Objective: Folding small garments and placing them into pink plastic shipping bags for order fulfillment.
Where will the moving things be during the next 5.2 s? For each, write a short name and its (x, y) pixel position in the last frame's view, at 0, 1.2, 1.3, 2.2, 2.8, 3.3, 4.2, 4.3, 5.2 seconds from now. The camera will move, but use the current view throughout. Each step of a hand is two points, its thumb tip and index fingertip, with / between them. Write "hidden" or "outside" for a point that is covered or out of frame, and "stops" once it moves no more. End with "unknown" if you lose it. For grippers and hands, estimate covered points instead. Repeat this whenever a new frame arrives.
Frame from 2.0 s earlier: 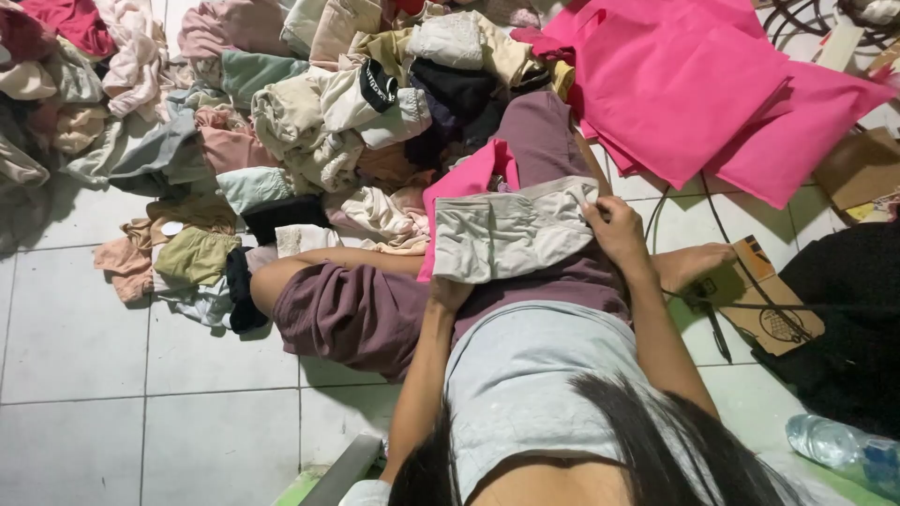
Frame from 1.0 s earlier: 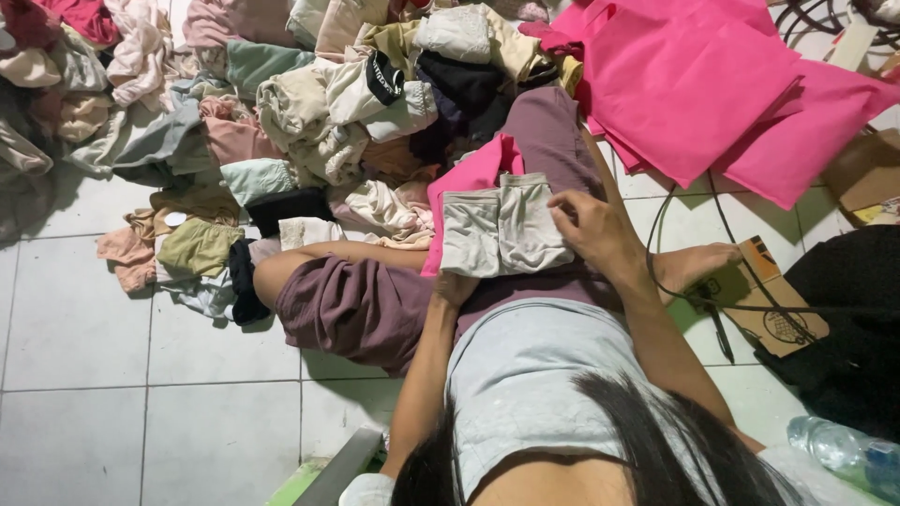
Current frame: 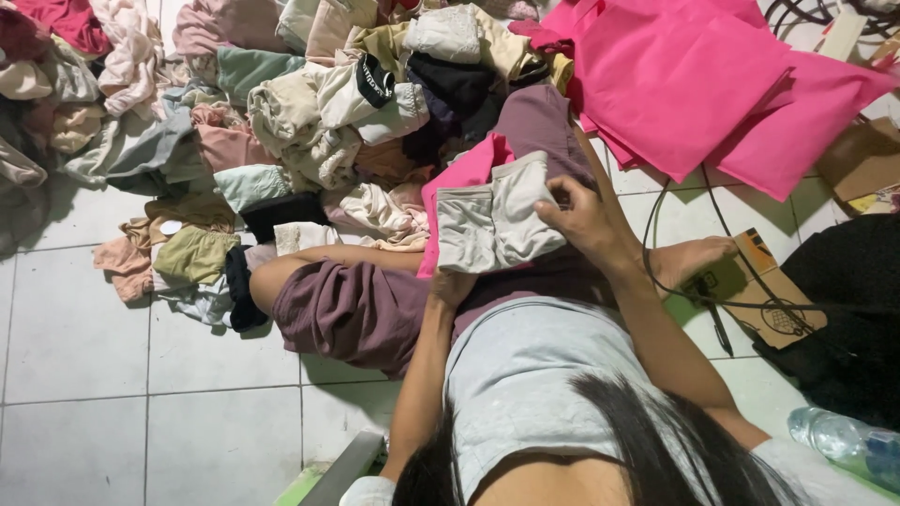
light gray underwear: (498, 221) (481, 273) (482, 273) (554, 233) (573, 214) (511, 210) hidden hidden hidden
pink bag with cut-out handle: (465, 171) (465, 171) (465, 171) (465, 171) (481, 205) (464, 207) stops
right hand: (533, 206)/(540, 190) (482, 256)/(482, 235) (486, 258)/(486, 236) (566, 233)/(554, 203) (595, 213)/(592, 174) (512, 202)/(494, 176) (470, 224)/(470, 217) (474, 223)/(473, 221) (459, 232)/(462, 227)

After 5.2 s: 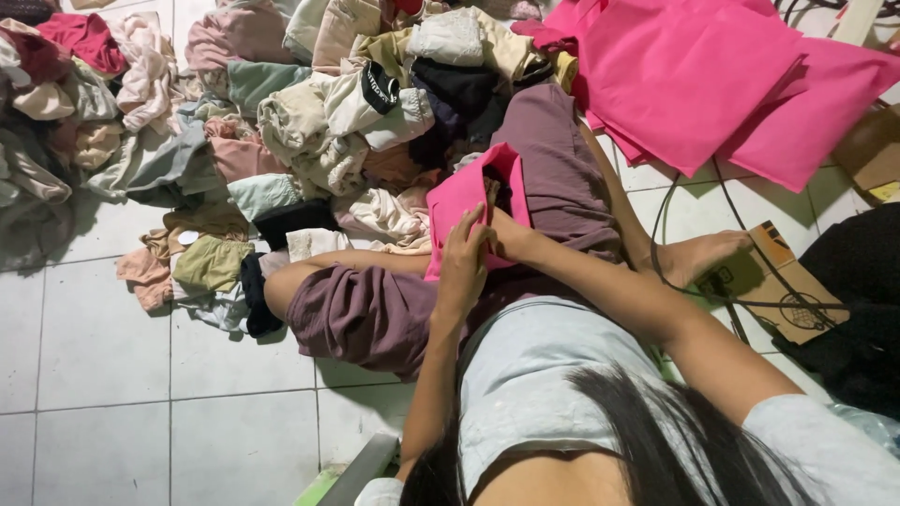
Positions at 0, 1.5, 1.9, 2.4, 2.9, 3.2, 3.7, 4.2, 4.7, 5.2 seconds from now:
cream white underwear: (382, 216) (382, 211) (382, 226) (449, 202) (464, 255) (447, 279) (513, 209) (505, 244) (495, 255) (478, 266)
left hand: (486, 241)/(494, 245) (402, 215)/(395, 206) (370, 225)/(361, 220) (451, 248)/(474, 242) (419, 259)/(408, 242) (429, 277)/(416, 271) (487, 273)/(477, 253) (497, 265)/(472, 224) (517, 283)/(478, 251) (428, 262)/(419, 258)
right hand: (468, 234)/(471, 229) (461, 245)/(447, 222) (461, 239)/(453, 225) (477, 240)/(451, 217) (487, 243)/(486, 224) (472, 308)/(441, 252) (542, 149)/(545, 157) (529, 240)/(533, 223) (497, 293)/(495, 263) (481, 290)/(481, 267)

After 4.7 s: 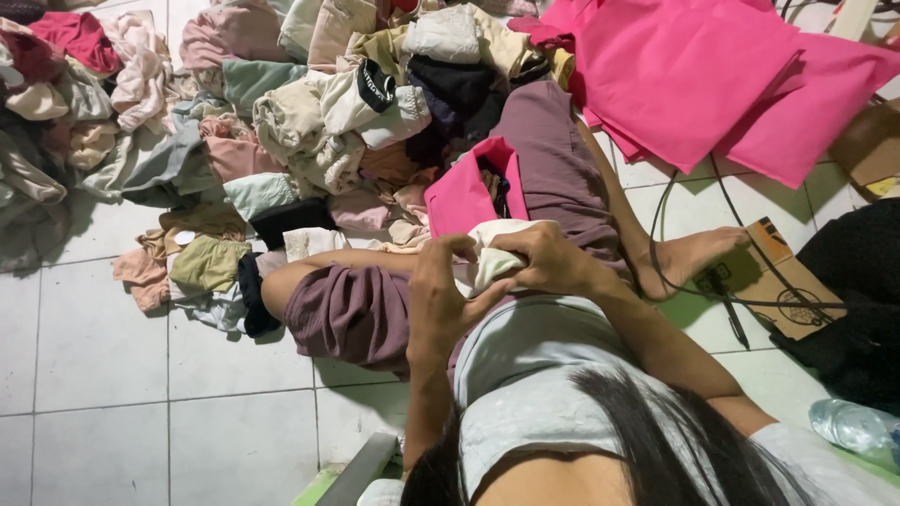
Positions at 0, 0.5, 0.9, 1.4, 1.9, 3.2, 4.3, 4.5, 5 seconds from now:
cream white underwear: (489, 254) (472, 265) (414, 283) (436, 264) (487, 176) (506, 225) (466, 248) (443, 242) (499, 267)
left hand: (512, 281)/(473, 250) (423, 261)/(414, 258) (311, 297)/(300, 295) (257, 308)/(256, 300) (312, 234)/(293, 235) (521, 273)/(509, 213) (463, 278)/(466, 231) (452, 255)/(475, 223) (448, 251)/(481, 251)
right hand: (492, 292)/(491, 262) (477, 289)/(477, 266) (490, 298)/(478, 281) (567, 209)/(562, 207) (642, 127)/(653, 148) (555, 252)/(526, 215) (539, 199)/(527, 191) (517, 254)/(501, 250) (502, 255)/(489, 258)

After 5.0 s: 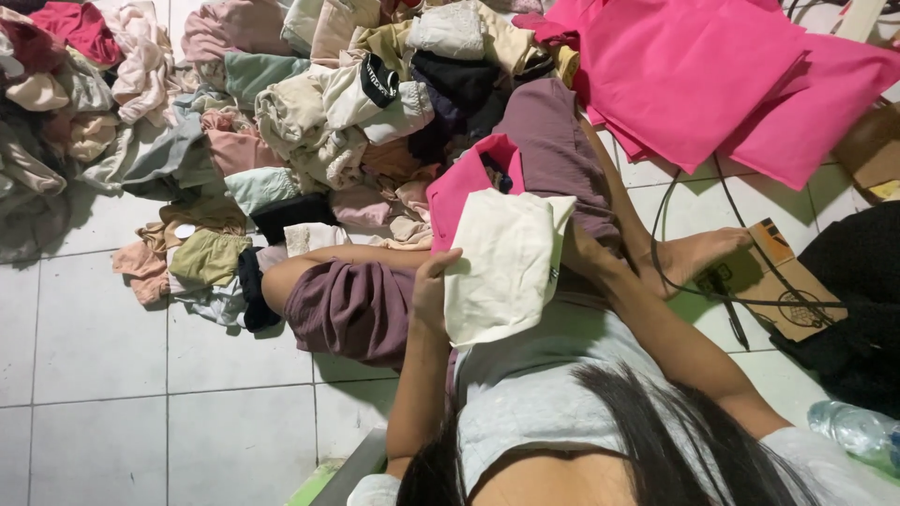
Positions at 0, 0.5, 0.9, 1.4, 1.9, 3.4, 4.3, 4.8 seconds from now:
cream white underwear: (502, 264) (523, 221) (511, 265) (500, 260) (434, 215) (511, 200) (510, 213) (519, 259)
left hand: (451, 248)/(484, 248) (473, 230)/(515, 239) (468, 235)/(510, 239) (475, 236)/(489, 236) (375, 228)/(402, 189) (500, 221)/(466, 176) (508, 234)/(485, 176) (500, 270)/(517, 207)
right hand: (505, 252)/(492, 255) (545, 198)/(510, 208) (544, 224)/(510, 225) (517, 240)/(485, 214) (513, 251)/(511, 238) (539, 192)/(539, 167) (501, 230)/(491, 183) (505, 231)/(500, 195)

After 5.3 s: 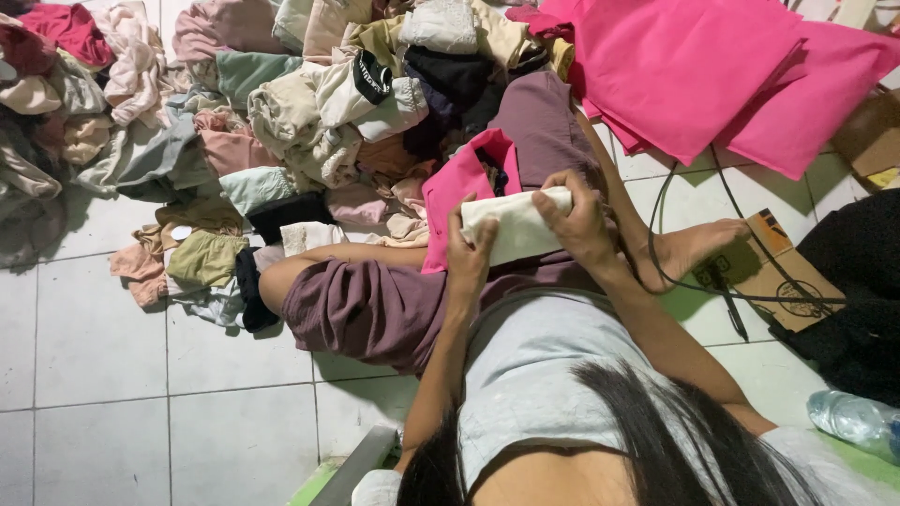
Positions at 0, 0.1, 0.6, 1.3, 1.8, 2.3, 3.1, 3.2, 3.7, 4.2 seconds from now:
pink bag with cut-out handle: (467, 183) (467, 183) (467, 183) (475, 205) (391, 136) (295, 156) (450, 239) (453, 239) (438, 183) (513, 183)
cream white underwear: (515, 226) (512, 230) (537, 267) (566, 208) (557, 211) (502, 226) (498, 241) (498, 243) (449, 253) (552, 222)
left hand: (504, 226)/(478, 194) (481, 216)/(474, 212) (512, 214)/(511, 211) (466, 208)/(461, 167) (368, 200)/(317, 107) (271, 236)/(211, 119) (491, 280)/(500, 210) (489, 274)/(490, 208) (451, 244)/(484, 196) (532, 277)/(515, 205)
right hand: (529, 197)/(539, 194) (520, 206)/(532, 203) (552, 273)/(522, 226) (597, 225)/(579, 177) (594, 228)/(576, 174) (553, 243)/(529, 186) (536, 223)/(510, 219) (533, 227)/(509, 222) (479, 230)/(480, 196) (571, 213)/(574, 209)

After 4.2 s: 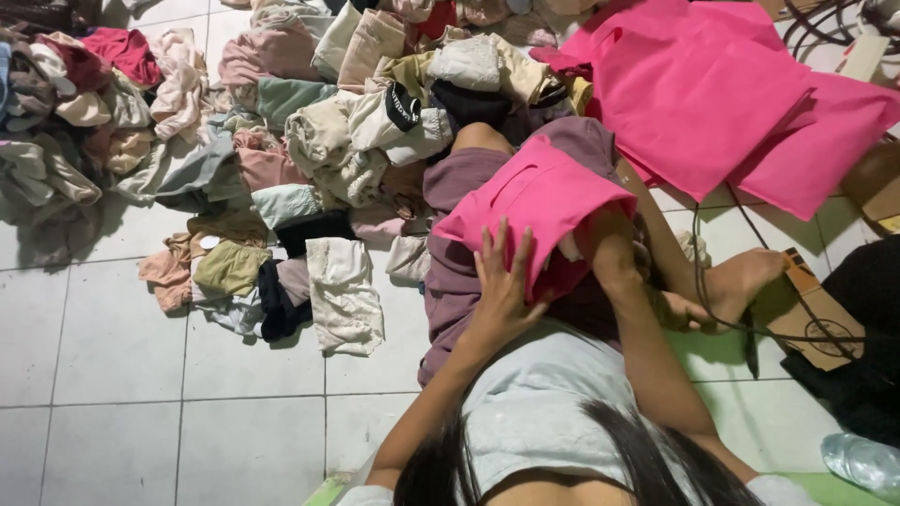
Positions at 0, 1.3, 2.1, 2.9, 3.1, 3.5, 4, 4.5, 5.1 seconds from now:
pink bag with cut-out handle: (532, 208) (509, 206) (513, 208) (513, 212) (513, 212) (506, 213) (513, 184) stops
cream white underwear: (570, 246) (552, 229) stops
pale gray-green underwear: (422, 138) (422, 138) (422, 138) (428, 139) (418, 185) (434, 245) (443, 182) (469, 266) (495, 268)
left hand: (545, 298)/(532, 229) (485, 259)/(484, 213) (525, 274)/(496, 222) (421, 169)/(422, 141) (425, 205)/(408, 189) (458, 243)/(430, 242) (463, 194)/(444, 188) (485, 267)/(463, 247) (487, 263)/(472, 256)
right hand: (584, 239)/(587, 236) (452, 249)/(466, 238) (549, 266)/(529, 263) (563, 284)/(540, 288) (555, 277)/(542, 254) (563, 209)/(542, 168) (558, 196)/(538, 157) (506, 253)/(499, 213) (527, 280)/(528, 237)

